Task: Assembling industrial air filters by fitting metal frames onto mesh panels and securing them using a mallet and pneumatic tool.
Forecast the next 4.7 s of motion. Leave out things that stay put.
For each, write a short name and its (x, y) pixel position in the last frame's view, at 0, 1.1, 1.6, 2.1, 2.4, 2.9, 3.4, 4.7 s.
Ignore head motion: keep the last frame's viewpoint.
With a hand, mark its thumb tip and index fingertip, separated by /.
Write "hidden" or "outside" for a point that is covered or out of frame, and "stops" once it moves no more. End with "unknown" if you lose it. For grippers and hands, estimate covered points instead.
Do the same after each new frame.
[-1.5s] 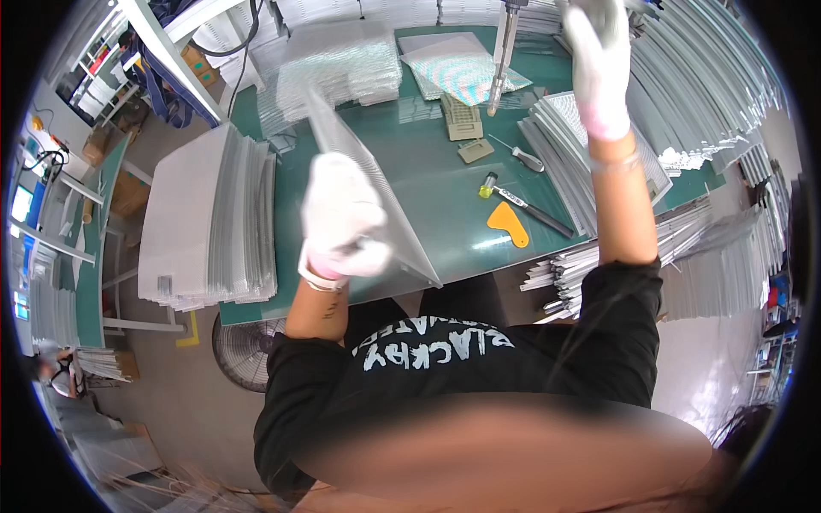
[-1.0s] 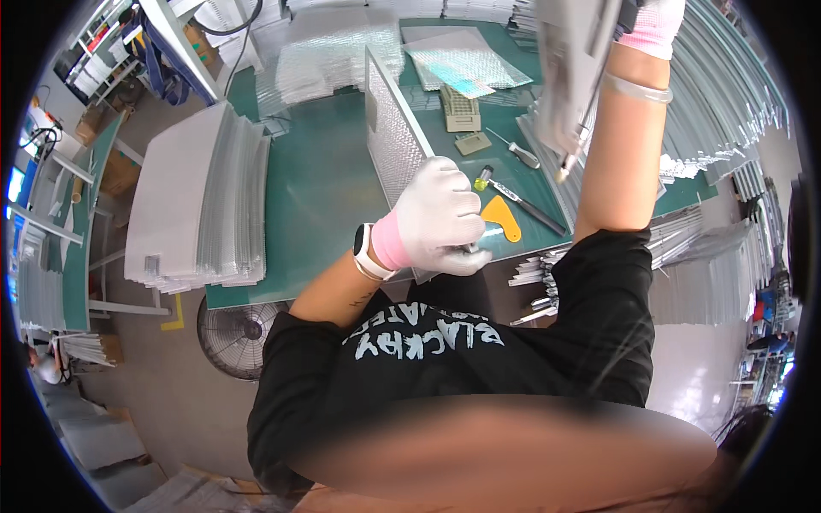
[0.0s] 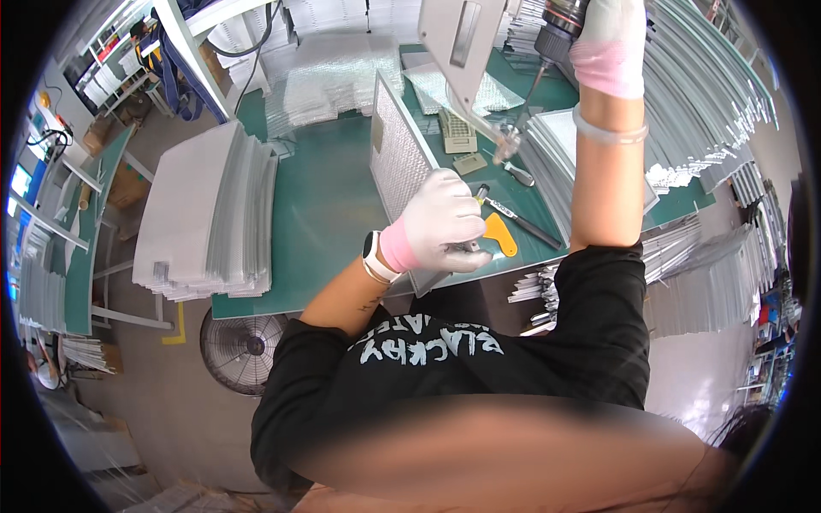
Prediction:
framed metal mesh filter: (400, 160) (379, 216) (571, 184) (597, 164) stops
fine metal mesh sheet: (183, 205) (183, 205) (183, 205) (187, 201) (187, 201) (265, 151) (379, 229) (374, 213)
notched metal mesh sheet: (336, 67) (336, 67) (336, 67) (336, 67) (336, 67) (336, 67) (336, 67) (372, 204)
left hand: (478, 252)/(467, 236) (228, 200)/(277, 222) (256, 193)/(281, 167) (192, 265)/(166, 261) (200, 261)/(174, 258) (253, 303)/(218, 246) (349, 170)/(332, 155) (344, 257)/(312, 234)
right hand: outside (498, 189)/(519, 140) (648, 222)/(656, 212) (653, 200)/(656, 196) (641, 199)/(651, 198) (553, 185)/(557, 159) (415, 241)/(407, 214) (432, 232)/(458, 188)

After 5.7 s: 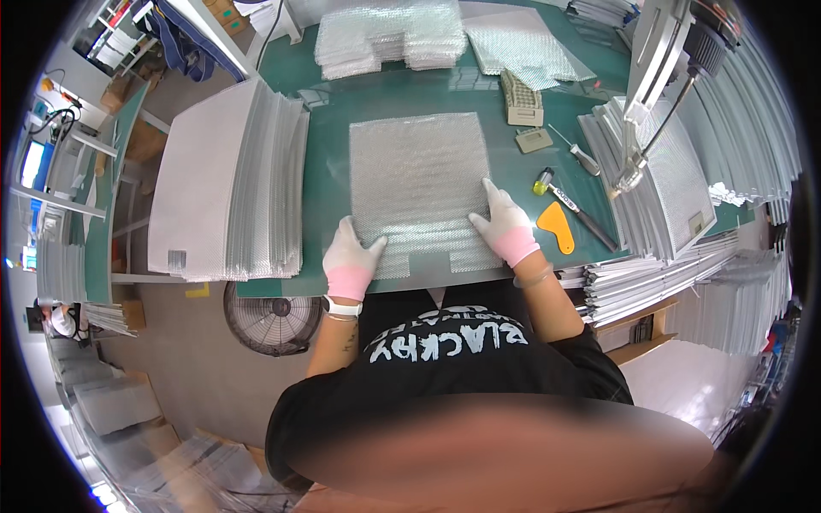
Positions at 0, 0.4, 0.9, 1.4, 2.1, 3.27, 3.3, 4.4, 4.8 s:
fine metal mesh sheet: (421, 199) (429, 184) (429, 184) (429, 184) hidden hidden hidden hidden hidden
coarse notched metal mesh sheet: (526, 47) (516, 41) (499, 48) (419, 139) (427, 178) (431, 207) (431, 207) (427, 213) (427, 213)
beige plastic latch: hidden hidden hidden hidden hidden (468, 358) (461, 362) (438, 346) (447, 340)
left hand: (384, 239)/(348, 215) (389, 232)/(369, 194) (414, 214)/(412, 186) (373, 212)/(353, 184) (398, 228)/(371, 195) (419, 283)/(432, 283) (418, 283)/(431, 281) (436, 297)/(442, 303) (435, 335)/(440, 318)
right hand: (474, 215)/(489, 177) (517, 78)/(540, 60) (530, 72)/(566, 49) (510, 207)/(541, 151) (488, 217)/(503, 180) (478, 291)/(478, 281) (468, 301)/(466, 289) (473, 278)/(466, 285) (461, 288)/(453, 287)

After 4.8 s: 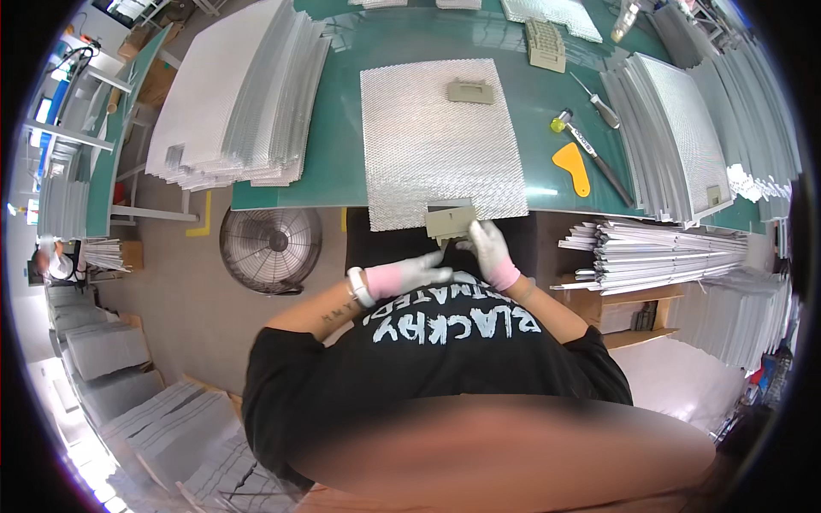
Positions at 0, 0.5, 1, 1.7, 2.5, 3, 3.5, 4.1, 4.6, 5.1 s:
coarse notched metal mesh sheet: (440, 141) (454, 167) (447, 170) (437, 149) (400, 174) (417, 109) (427, 103) (427, 103) (426, 130) (411, 79)
beige plastic latch: (470, 92) (470, 92) (470, 92) (515, 98) (545, 90) stops
beige plastic latch: (450, 223) (496, 236) (509, 227) (517, 213) (517, 213) (517, 213) (517, 213) (517, 213) (399, 211) (413, 146)
bendable aluminium frame strip: hidden hidden hidden hidden hidden (657, 256) (562, 206) (551, 271) (500, 243) (498, 244)
left hand: (435, 266)/(442, 252) (484, 218)/(500, 183) (482, 223)/(497, 193) (484, 102)/(487, 78) (445, 240)/(458, 175) (427, 188)/(448, 143) (516, 198)/(528, 184) (359, 196)/(376, 216) (447, 208)/(463, 200) (475, 120)/(488, 122)
right hand: (468, 221)/(459, 222) (500, 231)/(489, 229) (501, 222)/(495, 223) (504, 265)/(502, 256) (591, 249)/(590, 241) (595, 268)/(592, 260) (521, 263)/(514, 245) (660, 122)/(641, 122) (485, 166)/(474, 156) (499, 186)/(498, 157)

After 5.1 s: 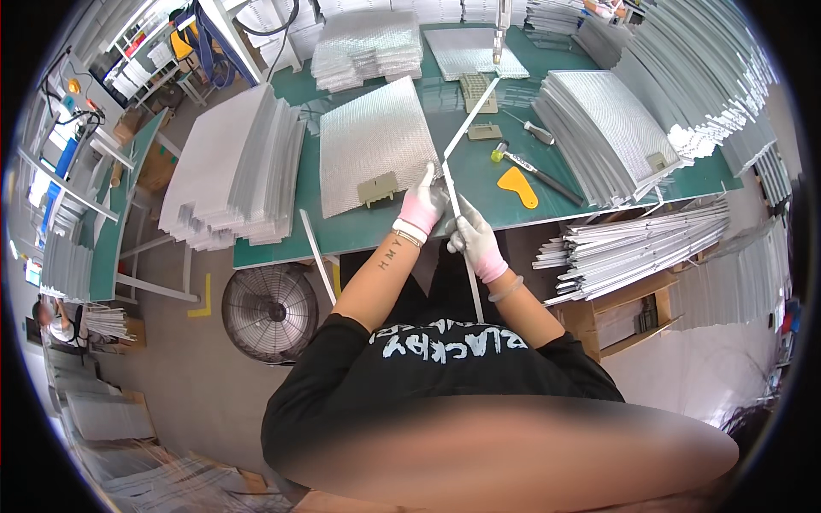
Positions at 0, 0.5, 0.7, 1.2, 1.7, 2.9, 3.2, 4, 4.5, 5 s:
coarse notched metal mesh sheet: (376, 145) (370, 152) (379, 152) (400, 147) (352, 116) (350, 5) (372, 62) (398, 146) (396, 139) (404, 194)
beige plastic latch: (377, 189) (381, 196) (391, 199) (412, 197) (397, 204) (376, 67) (386, 116) (389, 162) (378, 144) (377, 151)
bendable aluminium frame strip: (470, 269) (486, 251) (485, 249) (495, 256) (489, 251) (406, 181) (396, 193) (412, 196) (396, 165) (417, 175)
left hand: (431, 169)/(443, 169) (438, 175)/(448, 170) (432, 227)/(452, 218) (349, 209)/(344, 186) (289, 250)/(274, 228) (285, 130)/(271, 108) (322, 165)/(308, 142) (343, 184)/(334, 167) (297, 138)/(296, 123) (365, 230)/(380, 215)
right hand: (459, 218)/(455, 195) (438, 164)/(434, 159) (434, 172)/(440, 174) (459, 177)/(459, 175) (458, 177)/(447, 155) (459, 91)/(459, 72) (460, 133)/(460, 116) (466, 145)/(466, 131) (483, 78)/(477, 69) (506, 113)/(504, 130)

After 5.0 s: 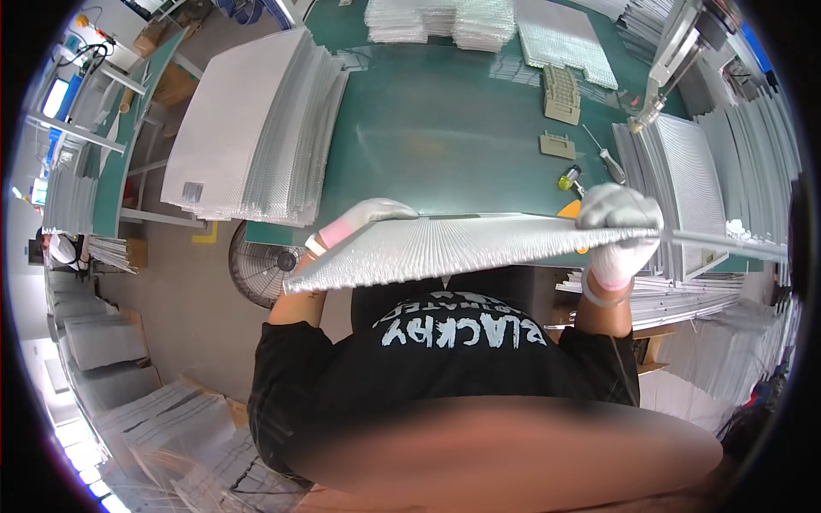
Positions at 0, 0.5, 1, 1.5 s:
coarse notched metal mesh sheet: (462, 244) (462, 312) (455, 316) (483, 231)
bendable aluminium frame strip: (481, 214) (490, 214) (503, 221) (496, 233)
left hand: (400, 233)/(418, 219) (452, 249)/(471, 226) (467, 233)/(481, 227) (337, 246)/(349, 188)
right hand: (625, 239)/(607, 233) (598, 338)/(593, 326) (596, 341)/(582, 319) (617, 243)/(613, 232)

